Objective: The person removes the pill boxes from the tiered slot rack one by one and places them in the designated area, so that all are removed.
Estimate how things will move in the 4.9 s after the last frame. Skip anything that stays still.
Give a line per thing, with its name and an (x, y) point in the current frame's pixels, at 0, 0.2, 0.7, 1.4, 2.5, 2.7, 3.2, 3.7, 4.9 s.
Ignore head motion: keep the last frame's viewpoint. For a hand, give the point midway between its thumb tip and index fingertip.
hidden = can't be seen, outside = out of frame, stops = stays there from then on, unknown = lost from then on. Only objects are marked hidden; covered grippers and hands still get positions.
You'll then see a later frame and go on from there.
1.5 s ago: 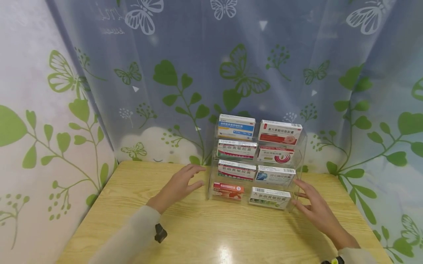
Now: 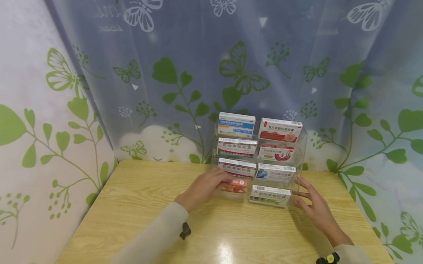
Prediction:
small red pill box: (232, 186) (229, 180) (200, 169) (154, 181) (146, 185) (145, 185) (146, 181) stops
left hand: (228, 180) (225, 175) (194, 164) (156, 171) (148, 177) (147, 181) (147, 176) (147, 174) (219, 173)

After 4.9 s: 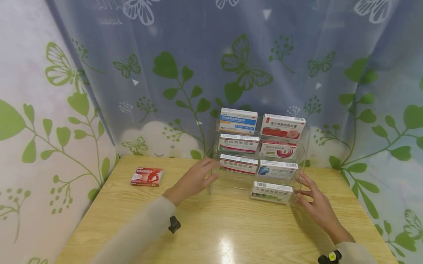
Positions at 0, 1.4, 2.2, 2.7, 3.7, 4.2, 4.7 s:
white and light green pill box: (272, 192) (271, 191) (212, 161) (185, 161) (178, 178) stops
left hand: (221, 169) (257, 181) (198, 152) (174, 153) (170, 171) stops

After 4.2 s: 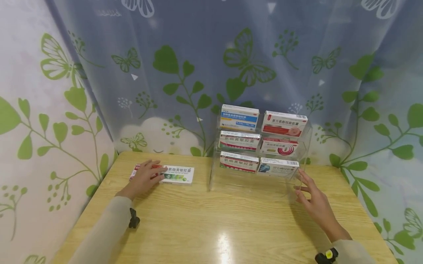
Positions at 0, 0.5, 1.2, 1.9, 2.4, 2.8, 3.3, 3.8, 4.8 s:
white pill box with magenta and green bands: (239, 163) (239, 163) (239, 163) (239, 163) (239, 162) (241, 162) (242, 164) (235, 154) (155, 174)
left hand: (168, 171) (167, 170) (186, 156) (218, 155) (230, 160) (232, 156) (233, 158) (224, 148) (151, 164)

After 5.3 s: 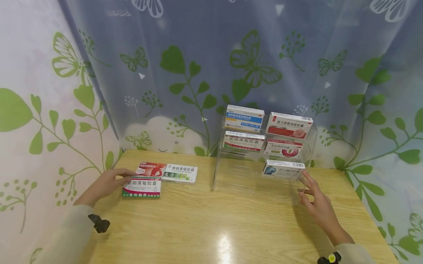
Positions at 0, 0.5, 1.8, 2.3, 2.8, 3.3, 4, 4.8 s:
left hand: (140, 175) (139, 176) (136, 175) (146, 165) (179, 154) (215, 149) (251, 159) (270, 162)

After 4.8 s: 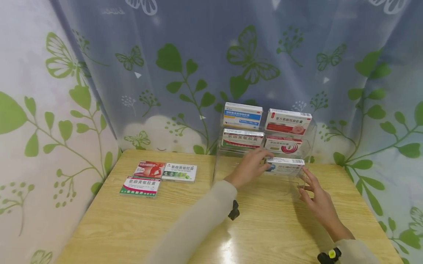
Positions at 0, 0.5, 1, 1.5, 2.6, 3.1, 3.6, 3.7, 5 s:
white pill box with blue head graphic: (284, 166) (274, 159) (246, 149) (206, 158) (175, 187) (174, 188) stops
left hand: (269, 159) (260, 151) (231, 142) (194, 151) (168, 175) (168, 179) stops

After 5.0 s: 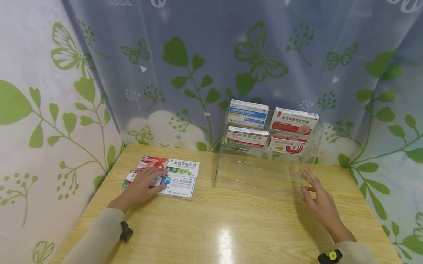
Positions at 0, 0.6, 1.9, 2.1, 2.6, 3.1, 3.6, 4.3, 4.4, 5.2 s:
white pill box with red and green bands: (247, 137) (247, 137) (247, 137) (247, 137) (247, 138) (249, 140) (248, 125) (189, 137) (178, 143) (131, 197)
left hand: (169, 177) (174, 168) (232, 129) (237, 129) (241, 130) (238, 133) (236, 120) (180, 130) (171, 136) (132, 182)

